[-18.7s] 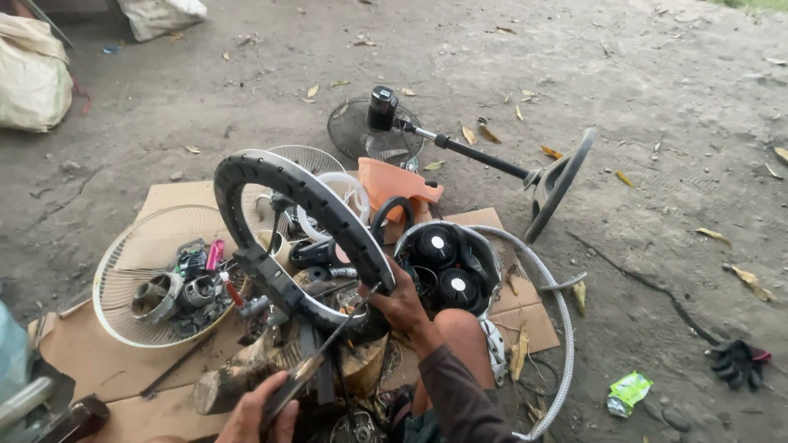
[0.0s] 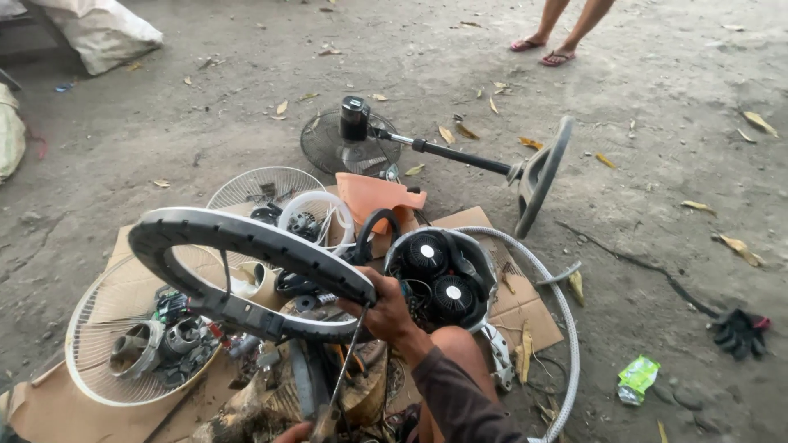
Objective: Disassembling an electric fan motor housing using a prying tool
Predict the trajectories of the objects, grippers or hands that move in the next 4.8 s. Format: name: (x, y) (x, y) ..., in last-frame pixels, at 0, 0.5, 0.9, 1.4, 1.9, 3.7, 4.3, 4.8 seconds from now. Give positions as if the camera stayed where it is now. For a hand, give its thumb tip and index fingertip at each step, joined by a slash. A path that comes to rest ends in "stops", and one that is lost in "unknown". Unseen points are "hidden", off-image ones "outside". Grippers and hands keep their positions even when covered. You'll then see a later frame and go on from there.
black and white plastic ring housing: (261, 244) (267, 246) (273, 233) (272, 236) (266, 240) (264, 240) stops

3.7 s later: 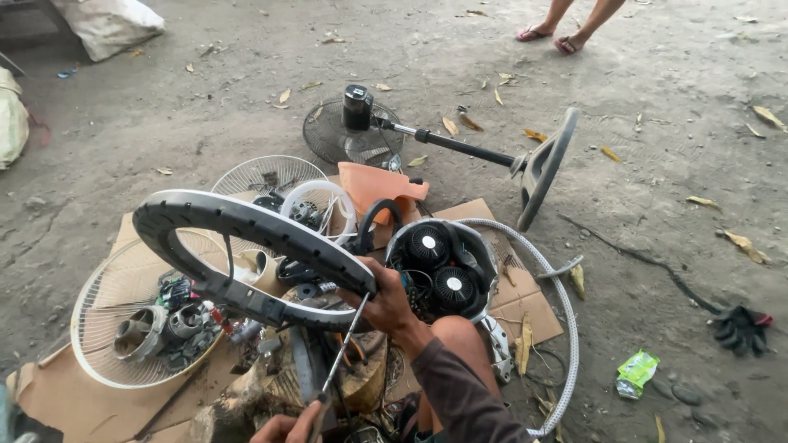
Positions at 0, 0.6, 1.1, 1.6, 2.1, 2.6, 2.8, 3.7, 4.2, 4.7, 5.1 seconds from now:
left hand: (315, 423)/(310, 411) (314, 425)/(316, 406) (303, 409)/(326, 407) (301, 415)/(319, 410) (299, 417)/(317, 412) (307, 421)/(312, 411) (331, 441)/(316, 404) (308, 421)/(286, 414) (300, 407)/(302, 410) (308, 401)/(315, 395) (308, 399)/(324, 403)

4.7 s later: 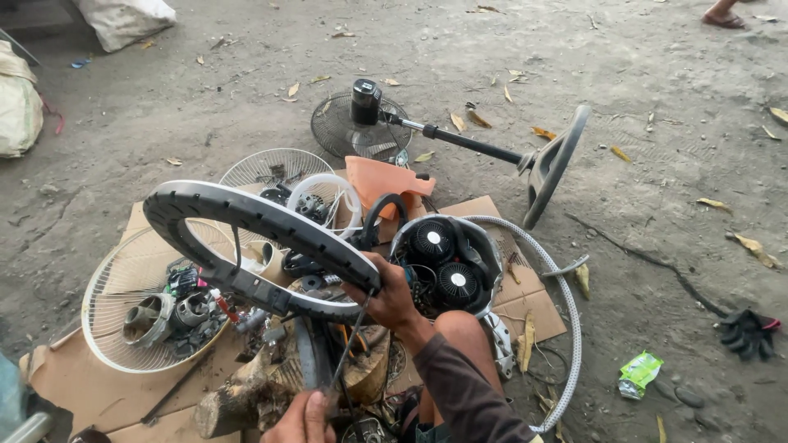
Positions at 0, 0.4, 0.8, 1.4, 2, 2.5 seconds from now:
long screwdriver with dark handle: (332, 384) (333, 385) (335, 382) (339, 383) (337, 381) (327, 368)
left hand: (313, 394)/(320, 388) (313, 392)/(329, 397) (347, 400)/(317, 387) (322, 389)/(343, 394) (335, 425)/(322, 378) (311, 408)/(326, 371)

